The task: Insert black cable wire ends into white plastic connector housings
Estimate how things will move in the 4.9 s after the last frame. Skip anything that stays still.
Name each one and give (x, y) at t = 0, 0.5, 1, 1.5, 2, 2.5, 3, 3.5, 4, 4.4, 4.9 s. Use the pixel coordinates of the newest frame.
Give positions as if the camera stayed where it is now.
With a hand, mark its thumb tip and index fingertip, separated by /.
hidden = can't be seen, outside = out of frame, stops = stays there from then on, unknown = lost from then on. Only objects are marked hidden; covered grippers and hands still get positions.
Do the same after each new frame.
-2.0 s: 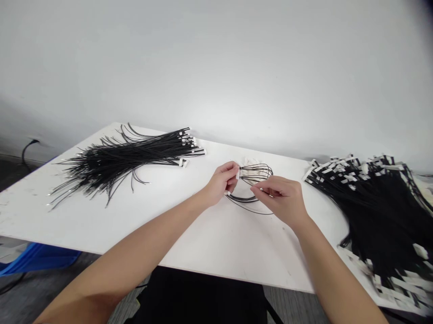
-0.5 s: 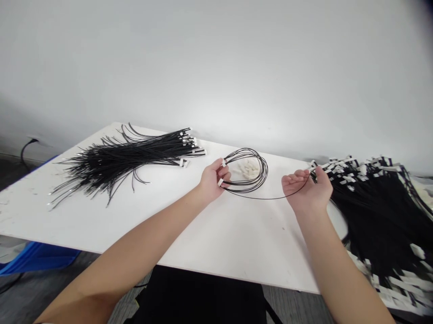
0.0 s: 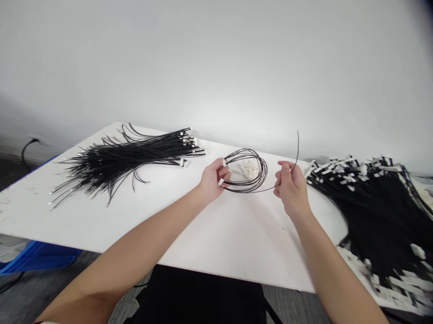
black wire harness with white connectors: (250, 181) (251, 181) (251, 181) (251, 182) (253, 182) (253, 183) (253, 181) (253, 186) (253, 188) (255, 191) (265, 203)
left hand: (226, 159)/(221, 167) (227, 159)/(222, 167) (228, 159)/(225, 166) (231, 159)/(226, 167) (234, 160)/(230, 169) (235, 162)/(233, 169) (239, 165)/(237, 173) (241, 170)/(241, 177) (241, 170)/(241, 177) (238, 163)/(234, 172) (233, 162)/(233, 171)
right hand: (284, 163)/(280, 164) (314, 160)/(311, 155) (314, 160)/(312, 162) (261, 182)/(260, 185) (263, 183)/(263, 188) (266, 184)/(267, 189) (259, 183)/(260, 190) (256, 185)/(259, 197) (255, 185)/(261, 196) (255, 184)/(265, 170) (273, 173)/(275, 176)

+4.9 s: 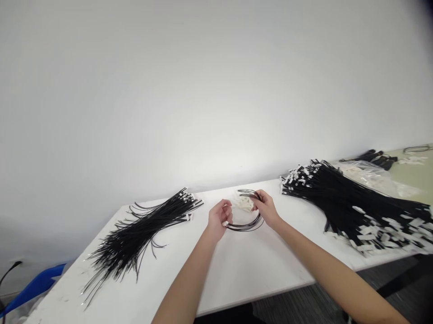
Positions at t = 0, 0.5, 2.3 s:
black wire harness with white connectors: (256, 219) (263, 211) hidden
left hand: (225, 200)/(228, 206) (256, 236)/(253, 226) (249, 225)/(247, 211)
right hand: (252, 196)/(255, 198) (284, 177)/(278, 190) (356, 172)/(359, 177)

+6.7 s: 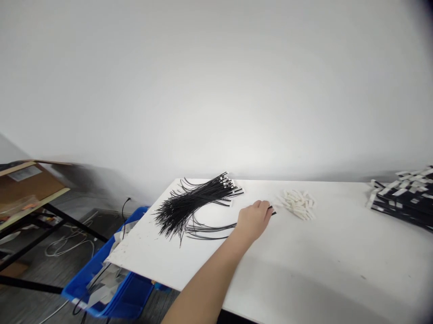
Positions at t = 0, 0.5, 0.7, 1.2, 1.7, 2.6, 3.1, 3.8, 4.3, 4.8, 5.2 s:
black wire harness with loose ends: (227, 229) (223, 229) (217, 234) (261, 239) (297, 240) (312, 251) (288, 272) (270, 264) (282, 274) (280, 269) (278, 269)
white plastic connector housing: hidden hidden hidden hidden hidden hidden hidden hidden (301, 204) (282, 209) (278, 206)
left hand: (272, 210)/(268, 207) (264, 203)/(263, 207) (263, 200)/(261, 207) (270, 211)/(265, 193) (263, 214)/(270, 193) (282, 225)/(285, 224) (270, 204)/(273, 207) (270, 208)/(270, 213) (274, 220)/(280, 221) (276, 209)/(280, 219) (277, 207)/(274, 216)

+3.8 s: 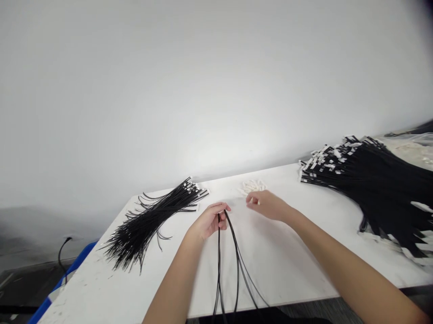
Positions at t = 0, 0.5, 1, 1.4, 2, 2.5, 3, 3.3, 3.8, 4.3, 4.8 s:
black wire harness with loose ends: (232, 257) (243, 261) (240, 258) stops
white plastic connector housing: hidden (253, 194) (235, 203) (233, 201) stops
left hand: (227, 205)/(229, 210) (232, 215)/(238, 214) (232, 204)/(237, 212) (232, 203)/(232, 212) (231, 202)/(235, 209) (232, 204)/(235, 211) (231, 204)/(235, 212) (230, 204)/(235, 212) stops
right hand: (251, 205)/(249, 207) (255, 195)/(252, 195) (238, 202)/(233, 203) (239, 204)/(235, 200) (237, 219)/(231, 226) (241, 197)/(240, 202) (283, 165)/(277, 176) (271, 169)/(268, 175) (244, 197)/(244, 200) (245, 199)/(246, 202) (245, 201)/(243, 202)

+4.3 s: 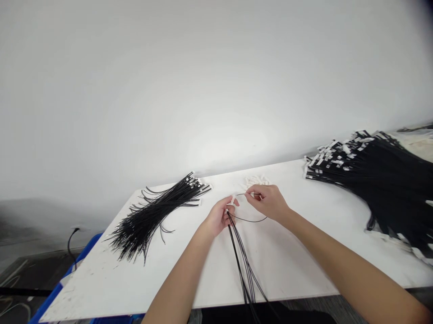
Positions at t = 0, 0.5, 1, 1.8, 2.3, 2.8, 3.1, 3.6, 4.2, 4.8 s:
right hand: (249, 195)/(249, 197) (248, 197)/(247, 198) (248, 198)/(246, 198) (247, 197)/(245, 198) (247, 198)/(245, 199) (247, 198)/(245, 200) (247, 197)/(245, 196) (238, 223)/(232, 224) (240, 217)/(237, 220) (250, 194)/(249, 193)

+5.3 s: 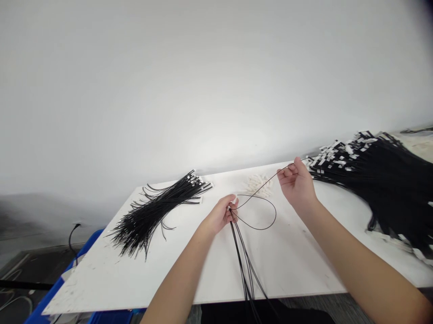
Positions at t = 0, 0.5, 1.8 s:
right hand: (298, 157)/(298, 166) (278, 163)/(277, 166) (253, 192)/(253, 197)

